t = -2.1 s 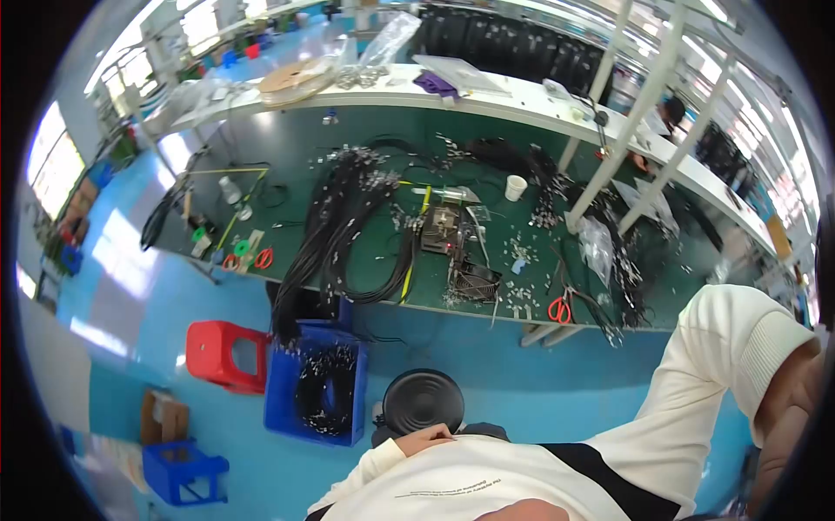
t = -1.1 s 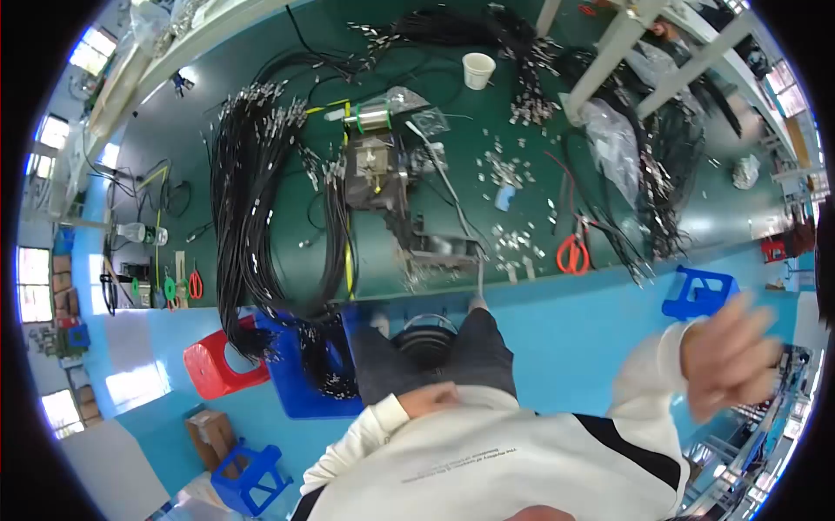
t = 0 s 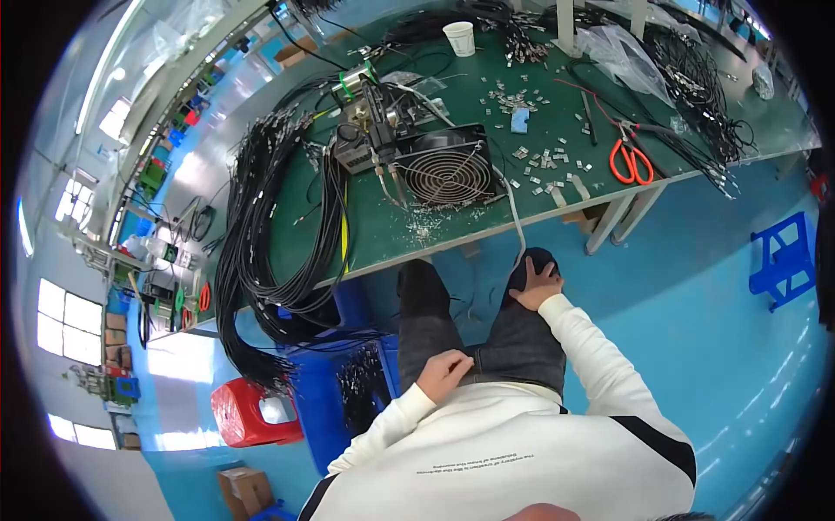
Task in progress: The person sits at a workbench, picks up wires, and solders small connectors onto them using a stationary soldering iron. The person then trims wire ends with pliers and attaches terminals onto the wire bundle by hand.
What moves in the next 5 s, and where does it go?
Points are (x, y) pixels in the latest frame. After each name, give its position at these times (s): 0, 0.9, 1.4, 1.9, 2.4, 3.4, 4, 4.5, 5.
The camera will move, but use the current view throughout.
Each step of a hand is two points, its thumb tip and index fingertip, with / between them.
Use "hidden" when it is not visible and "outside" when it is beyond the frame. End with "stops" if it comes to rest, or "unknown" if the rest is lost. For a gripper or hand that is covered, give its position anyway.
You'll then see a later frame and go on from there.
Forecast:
left hand: (467, 361)/(467, 364) (416, 295)/(408, 292) (400, 280)/(393, 276) (409, 284)/(408, 277) (426, 273)/(407, 271) (429, 274)/(419, 264) (434, 276)/(427, 267) (434, 268)/(430, 264) (416, 264)/(410, 265)
right hand: (513, 291)/(532, 257) (520, 273)/(529, 253) (509, 258)/(520, 246) (506, 244)/(502, 237) (479, 240)/(483, 231) (487, 246)/(488, 237) (473, 261)/(479, 236) (505, 257)/(516, 242) (493, 253)/(508, 239)

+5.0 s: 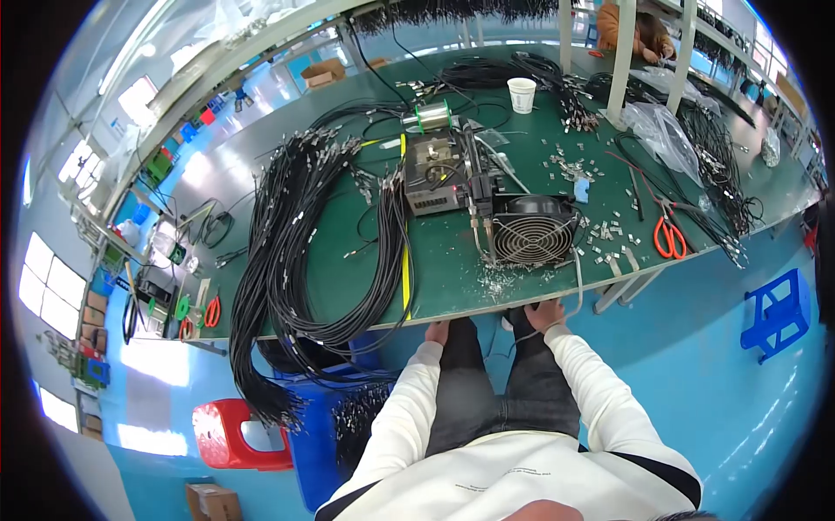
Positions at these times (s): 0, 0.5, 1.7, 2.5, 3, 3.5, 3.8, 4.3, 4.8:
left hand: (451, 311)/(440, 310) (457, 321)/(443, 326) (472, 329)/(468, 325) (499, 426)/(475, 403) (478, 353)/(473, 364) (429, 371)/(441, 377) (465, 392)/(464, 387) (424, 266)/(415, 271) (389, 246)/(395, 239)
right hand: (528, 306)/(542, 294) (519, 342)/(515, 317) (547, 309)/(538, 308) (573, 278)/(563, 268) (571, 383)/(571, 387) (517, 395)/(507, 388) (502, 356)/(497, 346) (522, 383)/(511, 379) (536, 372)/(524, 372)

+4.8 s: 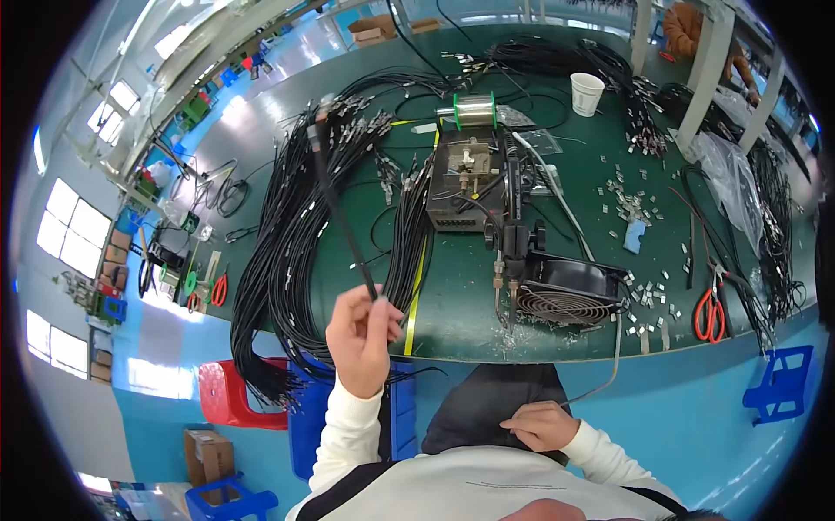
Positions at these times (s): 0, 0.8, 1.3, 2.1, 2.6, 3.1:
black cable with metal connector: (365, 274) (518, 403) (516, 392) (518, 357) (514, 348) (512, 341)
left hand: (381, 304)/(388, 298) (505, 418)/(519, 400) (501, 402)/(512, 397) (508, 366)/(514, 362) (506, 356)/(512, 352) (505, 349)/(510, 346)
right hand: (520, 428)/(507, 427) (484, 424)/(478, 422) (536, 393)/(536, 379) (532, 364)/(535, 353) (527, 357)/(530, 344) (525, 350)/(528, 337)

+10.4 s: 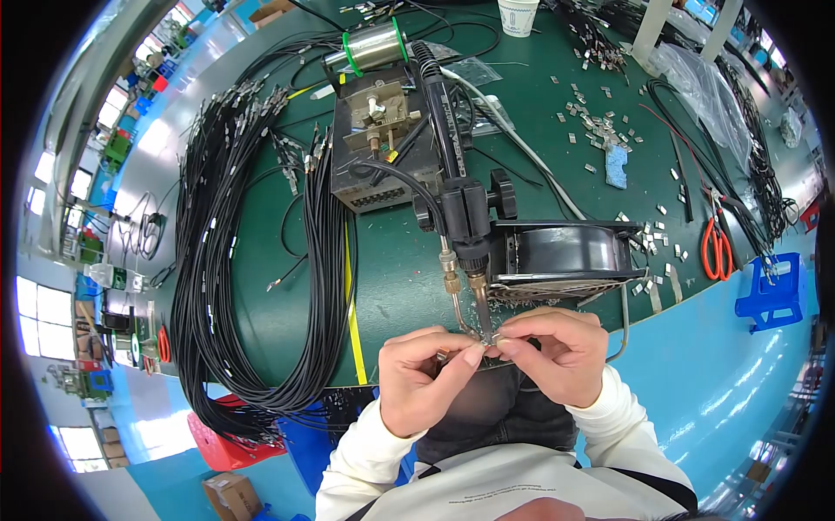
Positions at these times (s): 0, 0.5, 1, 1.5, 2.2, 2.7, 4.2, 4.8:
red-handled scissors: (716, 241) (716, 241) (716, 241) (727, 264) (516, 426) (514, 425) (523, 422) (723, 255)
black cable with metal connector: (483, 343) (484, 346) (488, 402) (497, 403) (478, 400) (477, 399) (483, 397) (496, 397)
right hand: (505, 350)/(506, 335) (507, 355)/(503, 339) (568, 388)/(572, 383) (726, 273)/(741, 251) (519, 437)/(516, 415) (525, 435)/(517, 411) (529, 436)/(525, 413) (727, 277)/(740, 259)

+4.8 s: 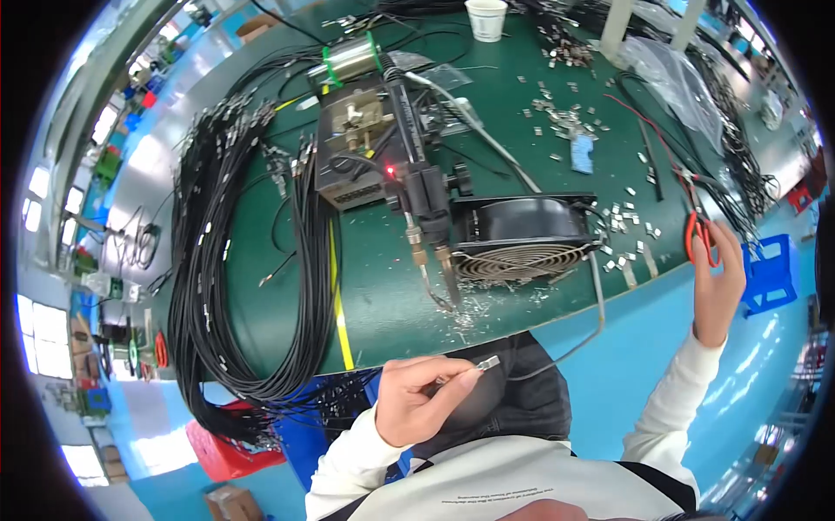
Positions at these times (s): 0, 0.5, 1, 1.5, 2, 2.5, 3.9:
black cable with metal connector: (478, 367) (484, 365) (477, 367) (479, 367) (477, 358) (467, 339) (454, 315)
left hand: (468, 379)/(475, 373) (476, 378)/(483, 370) (469, 380)/(478, 368) (472, 379)/(481, 370) (473, 370)/(480, 363) (463, 350)/(470, 340) (450, 325)/(453, 320)
right hand: (699, 243)/(711, 225) (499, 370)/(499, 366) (493, 375)/(488, 369) (496, 370)/(487, 368) (501, 365)/(498, 348) (490, 345)/(490, 328) (476, 322)/(474, 305)

